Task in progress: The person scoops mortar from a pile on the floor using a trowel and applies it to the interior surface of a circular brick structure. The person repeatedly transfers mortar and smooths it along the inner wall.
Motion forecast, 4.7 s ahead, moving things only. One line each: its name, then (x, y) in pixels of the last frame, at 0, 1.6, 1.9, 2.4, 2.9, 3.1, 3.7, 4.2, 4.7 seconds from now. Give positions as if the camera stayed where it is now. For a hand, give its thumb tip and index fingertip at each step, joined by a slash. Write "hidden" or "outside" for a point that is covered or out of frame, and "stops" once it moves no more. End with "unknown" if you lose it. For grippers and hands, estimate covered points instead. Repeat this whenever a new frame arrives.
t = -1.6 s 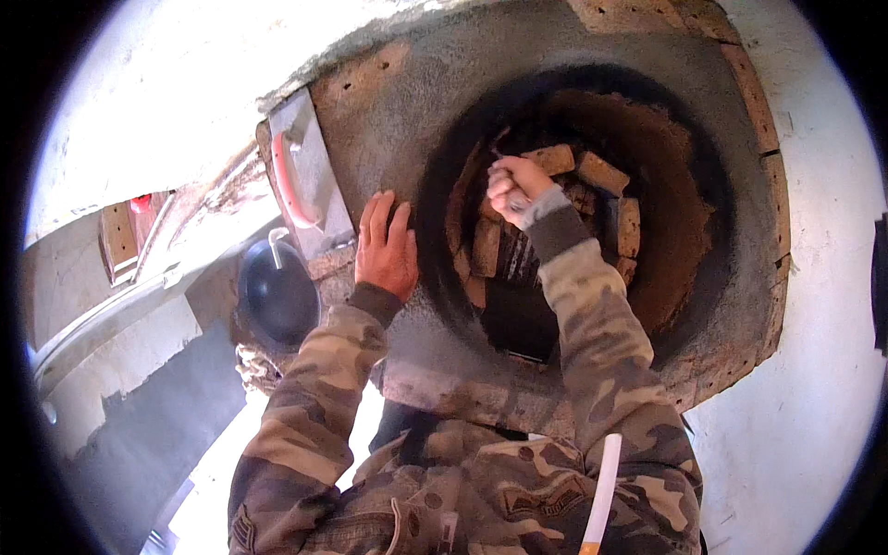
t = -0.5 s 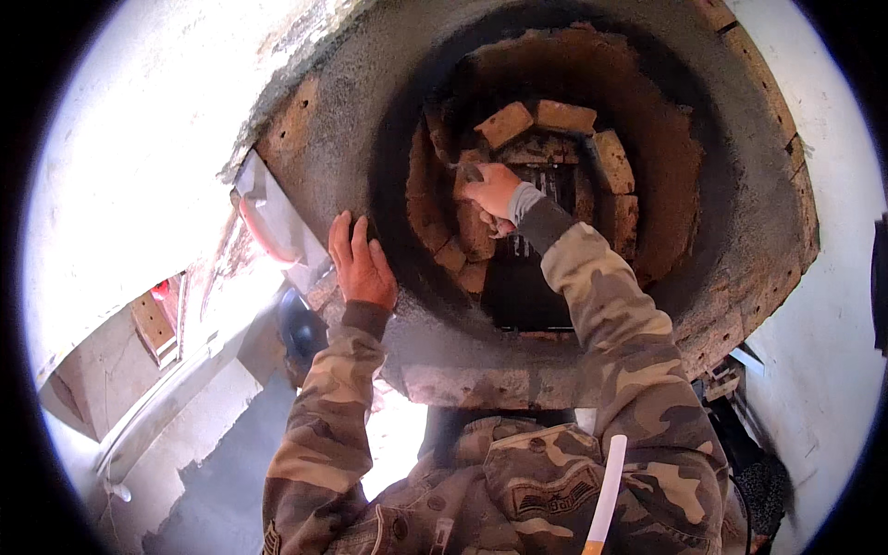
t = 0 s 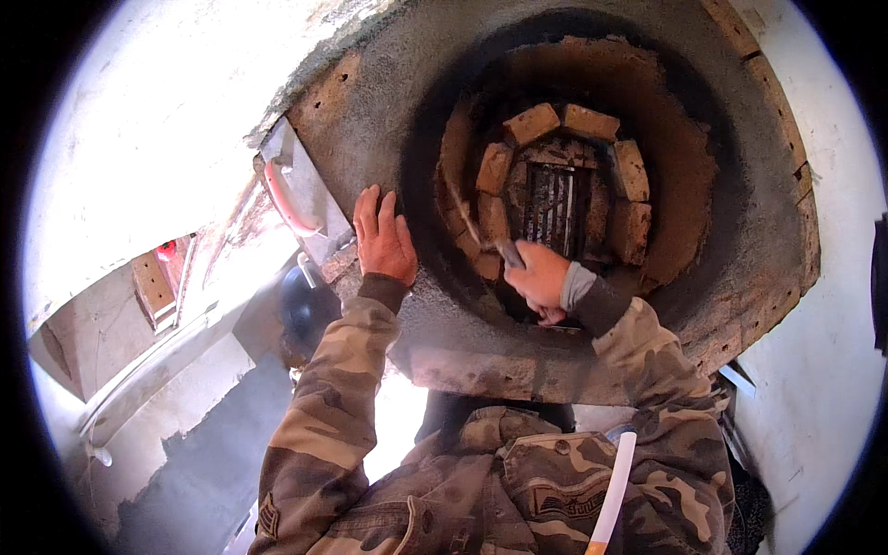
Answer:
mortar trowel with grey and red handle: (480, 239) (501, 429) (516, 421) (553, 407) (551, 392) (544, 388) (532, 382) (523, 395) (524, 432)
left hand: (398, 221)/(391, 194) (304, 311)/(303, 287) (401, 387)/(402, 378) (453, 399)/(458, 387) (462, 400)/(466, 386) (462, 400)/(467, 386) (466, 399)/(471, 388) (462, 398)/(467, 388) (426, 398)/(427, 381)
right hand: (508, 277)/(516, 273) (488, 439)/(483, 442) (505, 429)/(503, 435) (546, 418)/(547, 420) (546, 402)/(548, 404) (538, 399)/(540, 401) (527, 389)/(526, 390) (516, 403)/(514, 403) (514, 446)/(509, 444)

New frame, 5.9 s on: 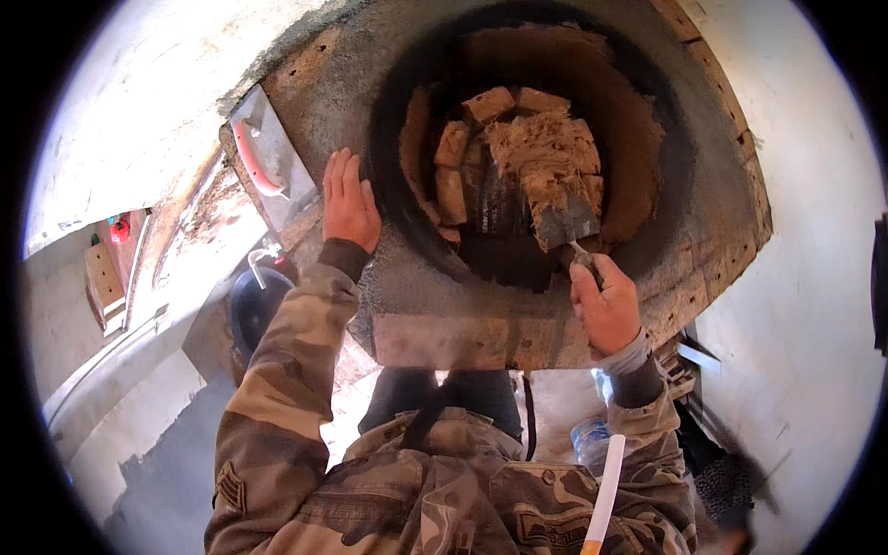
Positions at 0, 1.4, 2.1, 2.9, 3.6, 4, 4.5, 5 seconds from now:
mortar trowel with grey and red handle: (566, 226) (532, 210) (470, 246) (465, 226) (434, 200) (468, 217) (443, 200) (471, 157)
right hand: (576, 270)/(575, 273) (574, 268)/(575, 264) (493, 253)/(517, 264) (484, 239)/(506, 248) (457, 229)/(480, 232) (485, 233)/(506, 232) (446, 204)/(465, 201) (494, 182)/(504, 198)

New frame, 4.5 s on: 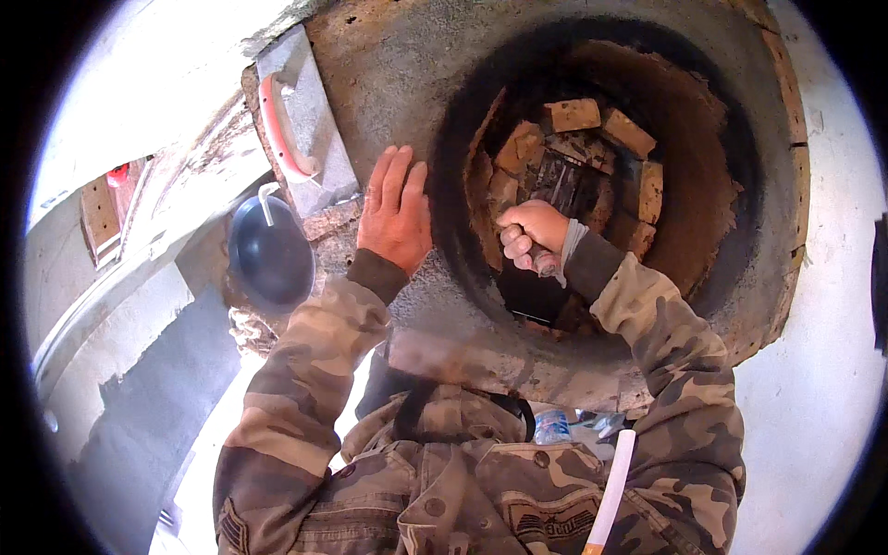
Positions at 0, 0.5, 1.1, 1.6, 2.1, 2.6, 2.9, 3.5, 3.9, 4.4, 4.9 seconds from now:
mortar trowel with grey and red handle: (497, 219) (548, 198) (504, 260) (502, 292) (535, 260) (554, 275) (560, 286) (511, 235) (487, 247) (525, 248) (510, 240)
right hand: (498, 224)/(520, 230) (563, 237)/(567, 258) (525, 281)/(539, 291) (524, 322)/(533, 334) (557, 287)/(561, 304) (577, 319)/(579, 332) (571, 322)/(572, 338) (506, 249)/(507, 259) (489, 275)/(492, 287) (553, 258)/(555, 282) (526, 245)/(528, 272)

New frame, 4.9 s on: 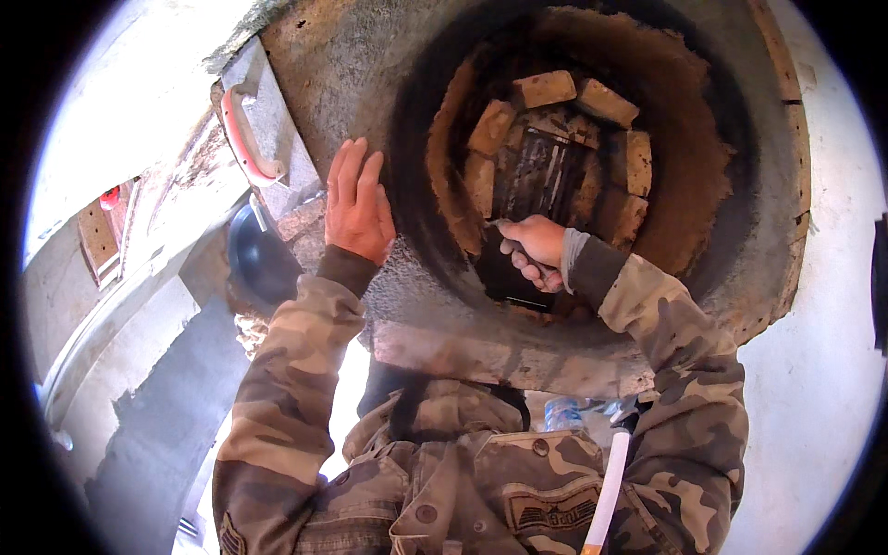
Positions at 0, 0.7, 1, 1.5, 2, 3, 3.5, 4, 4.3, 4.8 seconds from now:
mortar trowel with grey and red handle: (486, 223) (491, 129) (482, 205) (491, 146) (477, 171) (465, 157) (467, 183) (482, 193) (485, 190) (463, 149)
right hand: (503, 227)/(508, 255) (503, 141)/(498, 157) (478, 194)/(482, 208) (495, 157)/(495, 174) (478, 172)/(481, 185) (472, 151)/(472, 173) (469, 188)/(474, 202) (494, 203)/(508, 218) (496, 196)/(505, 214) (464, 145)/(465, 157)

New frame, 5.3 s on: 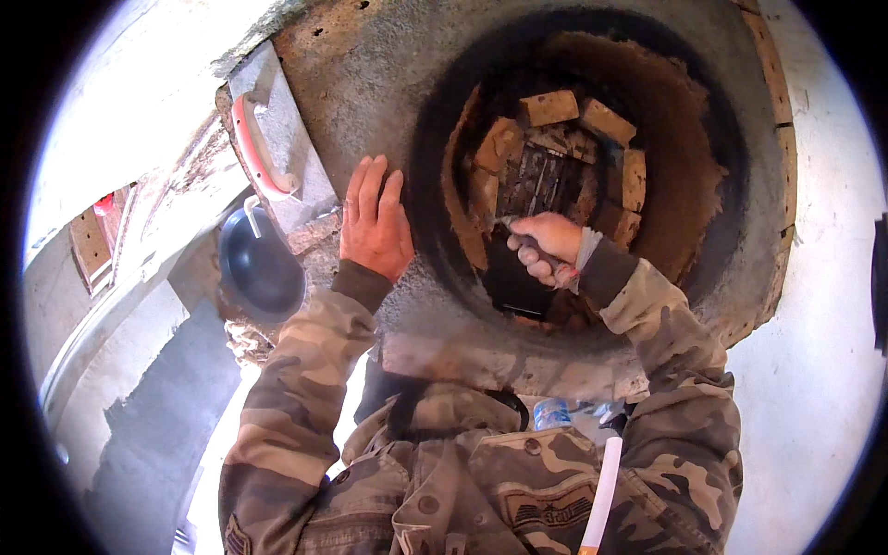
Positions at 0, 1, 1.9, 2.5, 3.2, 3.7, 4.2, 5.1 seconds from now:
mortar trowel with grey and red handle: (495, 219) (517, 148) (529, 150) (475, 209) (499, 215) (491, 260) (492, 244) (510, 289)
right hand: (514, 221)/(514, 243) (532, 170)/(521, 191) (550, 177)/(528, 197) (477, 206)/(476, 228) (525, 216)/(516, 240) (518, 261)/(522, 286) (505, 244)/(504, 268) (541, 300)/(545, 322)

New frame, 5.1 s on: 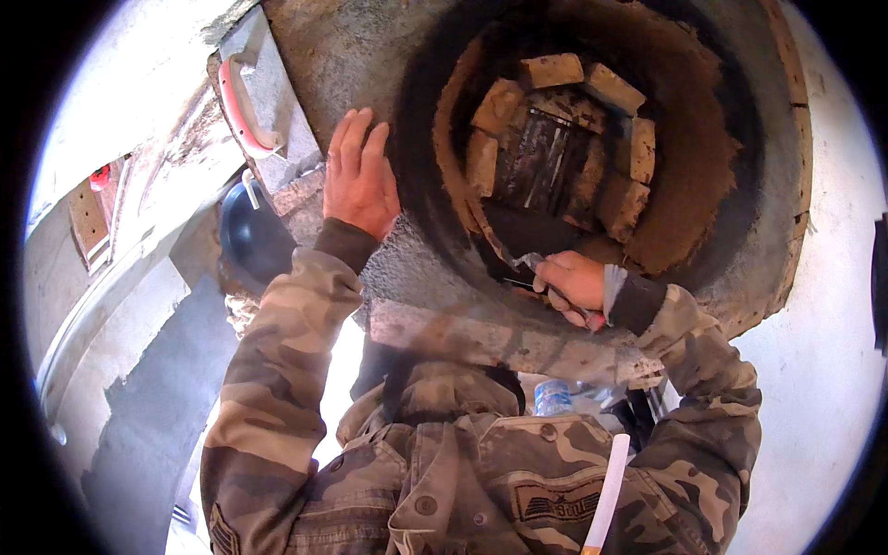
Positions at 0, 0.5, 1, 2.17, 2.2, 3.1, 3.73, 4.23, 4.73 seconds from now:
mortar trowel with grey and red handle: (506, 257) (523, 274) (688, 293) (444, 357) (450, 359) (476, 356) (471, 328) hidden hidden
left hand: (379, 160)/(384, 125) (380, 158)/(386, 123) (380, 152)/(384, 119) (391, 338)/(398, 332) (400, 335)/(407, 330) (467, 287)/(471, 282) (468, 294)/(473, 288) (478, 274)/(486, 269) (455, 282)/(448, 277)
right hand: (540, 269)/(544, 294) (561, 293)/(563, 310) (678, 329)/(662, 336) (437, 367)/(436, 371) (444, 368)/(442, 371) (472, 364)/(471, 369) (467, 336)/(466, 339) (465, 328)/(456, 331) (464, 328)/(457, 327)

